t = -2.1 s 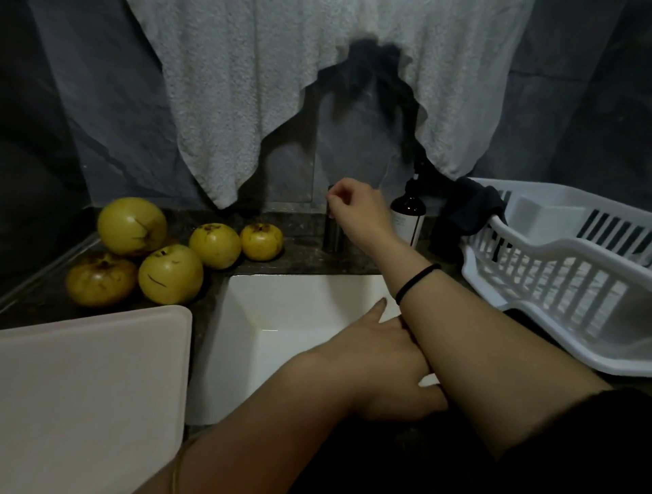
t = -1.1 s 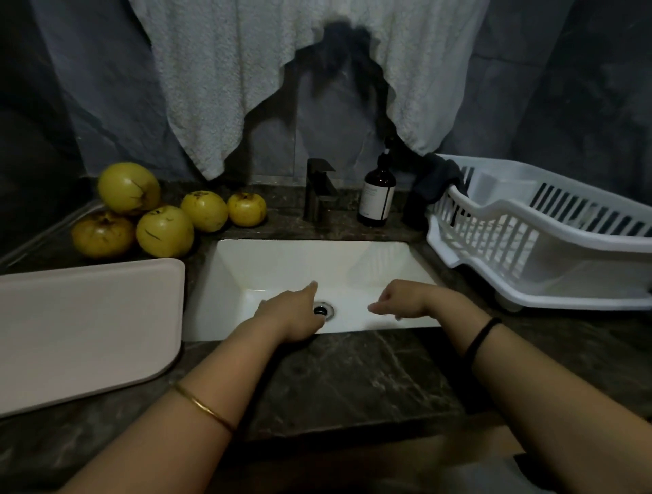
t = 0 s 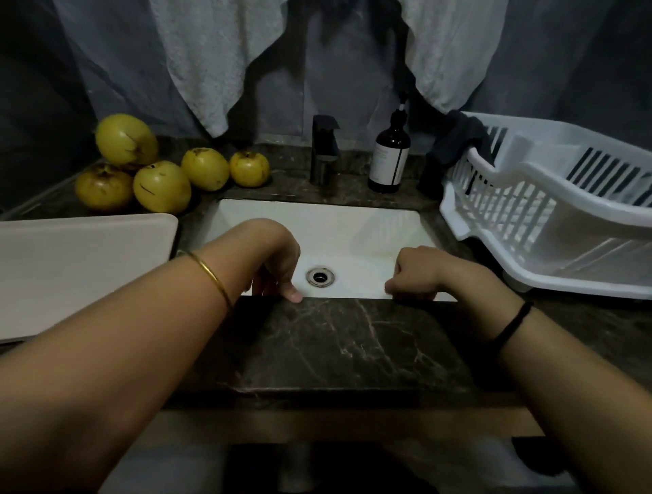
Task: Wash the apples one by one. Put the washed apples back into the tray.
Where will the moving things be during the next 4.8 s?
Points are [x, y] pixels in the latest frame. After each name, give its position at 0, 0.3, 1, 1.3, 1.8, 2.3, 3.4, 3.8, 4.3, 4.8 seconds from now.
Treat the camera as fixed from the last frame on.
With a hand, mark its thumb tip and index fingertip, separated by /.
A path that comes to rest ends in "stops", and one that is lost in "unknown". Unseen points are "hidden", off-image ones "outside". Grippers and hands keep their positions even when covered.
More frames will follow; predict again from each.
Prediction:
smooth yellow apple: [126, 141] [126, 141] [126, 141] [126, 141] [126, 141] [126, 141] [126, 141] [123, 139] [147, 101] [236, 169]
pale pink tray: [66, 273] [66, 273] [66, 273] [66, 273] [66, 273] [20, 268] [52, 245] stops
left hand: [291, 300]/[269, 291] [292, 306]/[267, 303] [275, 222]/[258, 234] [221, 238]/[242, 198] [122, 253]/[135, 243] [62, 259]/[79, 244] [45, 257]/[69, 237] [31, 271]/[57, 250] [52, 247]/[76, 232] [104, 213]/[122, 205]
right hand: [388, 287]/[403, 297] [389, 292]/[400, 300] [373, 264]/[378, 262] [366, 281]/[349, 256] [220, 254]/[229, 270] [163, 270]/[176, 280] [86, 139]/[125, 91] [101, 158]/[126, 125] [122, 98]/[159, 89] [216, 180]/[237, 158]

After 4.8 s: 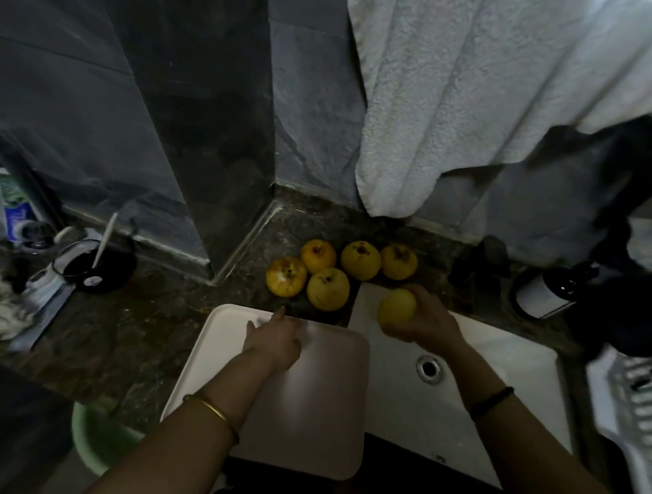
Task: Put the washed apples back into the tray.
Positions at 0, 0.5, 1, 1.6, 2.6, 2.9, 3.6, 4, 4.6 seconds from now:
smooth yellow apple: [399, 311] [396, 309] [309, 341] [233, 322] [232, 323] [231, 323] stops
yellow apple with dark streaks: [328, 289] [328, 289] [328, 289] [328, 289] [327, 287] [344, 281] [400, 287] [384, 285] [242, 372]
left hand: [297, 339]/[302, 315] [293, 340]/[297, 322] [321, 332]/[306, 315] [255, 330]/[221, 301] [224, 362]/[223, 341] [232, 322]/[230, 309] [236, 314]/[234, 299] [237, 320]/[234, 300] [217, 354]/[213, 363]
right hand: [383, 326]/[400, 288] [384, 310]/[396, 288] [302, 369]/[308, 305] [294, 332]/[296, 313] [307, 305]/[337, 273] [328, 283]/[354, 254] [376, 289]/[415, 266] [370, 279]/[394, 255] [228, 406]/[245, 336]

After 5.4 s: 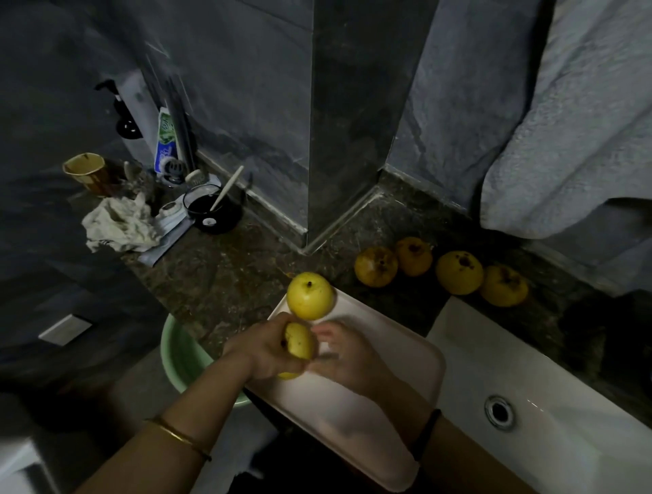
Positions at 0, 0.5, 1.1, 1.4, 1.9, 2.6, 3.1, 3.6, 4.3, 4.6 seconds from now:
brown-mottled apple: [376, 266] [376, 266] [369, 266] [374, 269] [486, 312] [477, 300] [373, 315] [356, 321] stops
orange-yellow apple: [414, 256] [414, 256] [414, 256] [414, 256] [414, 256] [414, 256] [414, 256] [414, 256] [410, 257] [395, 264]
left hand: [310, 368]/[300, 322] [314, 354]/[289, 300] [307, 336]/[318, 269] [307, 336]/[322, 271] [308, 344]/[321, 271] [309, 344]/[320, 270] [309, 343]/[320, 269] [308, 341]/[320, 270] [309, 336]/[320, 272] [314, 334]/[320, 271]
right hand: [308, 370]/[311, 333] [382, 278]/[407, 256] [355, 282]/[386, 243] [356, 282]/[391, 253] [498, 278]/[486, 285] [485, 282]/[480, 291] [356, 334]/[387, 290] [340, 346]/[370, 293] [387, 276]/[414, 239] [390, 282]/[398, 249]

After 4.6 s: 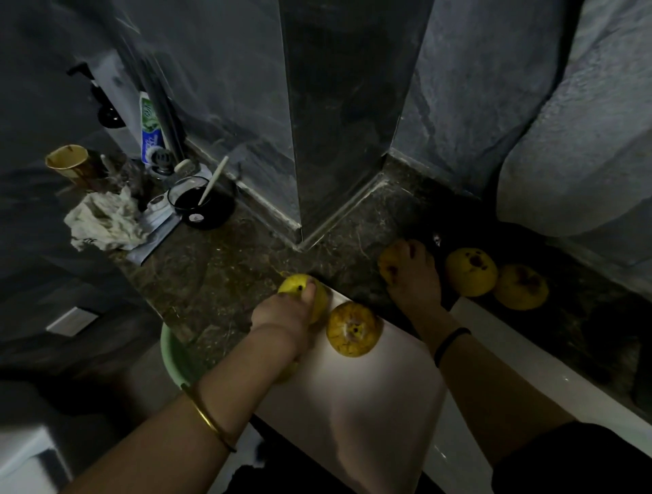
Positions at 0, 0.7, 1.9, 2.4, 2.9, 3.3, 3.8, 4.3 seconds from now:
orange-yellow apple: [398, 262] [476, 337] [426, 347] [344, 397] [320, 389] [327, 398] stops
right hand: [392, 282]/[401, 245] [498, 321]/[470, 327] [438, 326]/[416, 319] [332, 429]/[345, 365] [305, 423]/[320, 355] [319, 442]/[328, 352] [461, 271]/[482, 267] [433, 280]/[477, 240]

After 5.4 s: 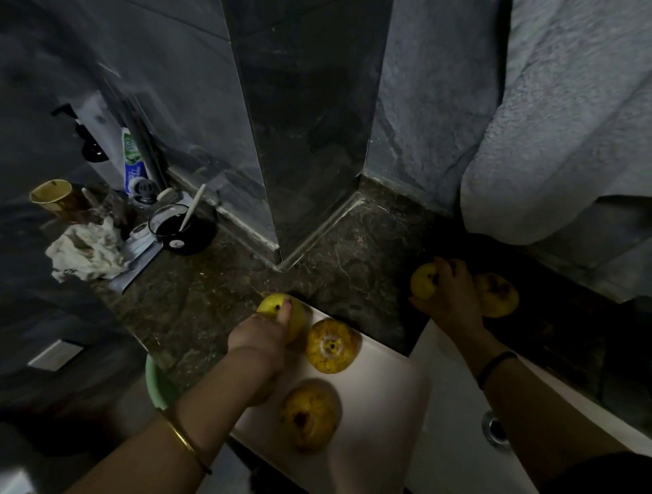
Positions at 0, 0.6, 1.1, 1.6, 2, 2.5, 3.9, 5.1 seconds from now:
yellow apple with black spots: [431, 282] [467, 331] [507, 370] [467, 382] [473, 383] [407, 375] [395, 380] [395, 380]
bruised dark yellow apple: [496, 294] [496, 294] [496, 294] [496, 294] [496, 294] [496, 294] [486, 293] [497, 382]
left hand: [276, 360]/[289, 293] [286, 363]/[290, 291] [276, 367]/[291, 292] [277, 368]/[290, 292] [275, 367]/[291, 294] [276, 368]/[291, 293] [283, 347]/[292, 287] [302, 357]/[296, 292]
right hand: [411, 304]/[436, 262] [470, 312]/[467, 305] [545, 366]/[490, 342] [479, 358]/[466, 361] [460, 364]/[489, 361] [381, 389]/[411, 338] [455, 306]/[499, 279] [505, 359]/[481, 367]

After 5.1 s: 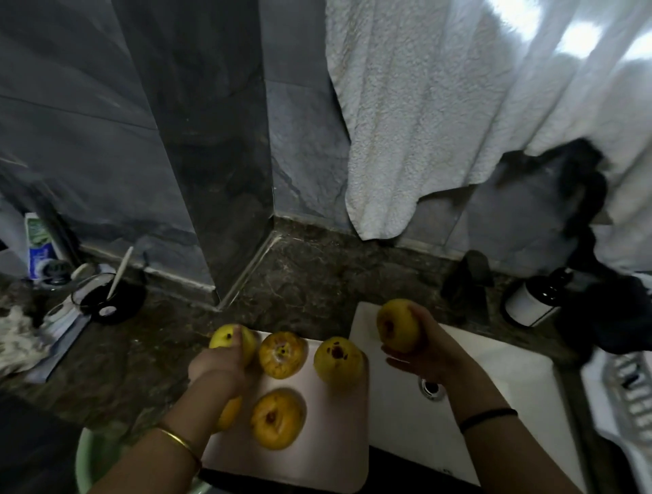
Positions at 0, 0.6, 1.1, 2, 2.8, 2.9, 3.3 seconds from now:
bruised dark yellow apple: [400, 325] [398, 357] [332, 427] [337, 432] stops
left hand: [258, 369]/[240, 317] [249, 375]/[240, 316] [252, 377]/[240, 317] [252, 375]/[239, 317] [257, 364]/[228, 320] [249, 369]/[226, 324] [246, 371]/[225, 330]
right hand: [399, 306]/[392, 325] [375, 359]/[403, 337] [330, 445]/[326, 401] [322, 407]/[342, 393] [358, 395]/[368, 396] [358, 405]/[368, 398] [359, 409]/[363, 399]

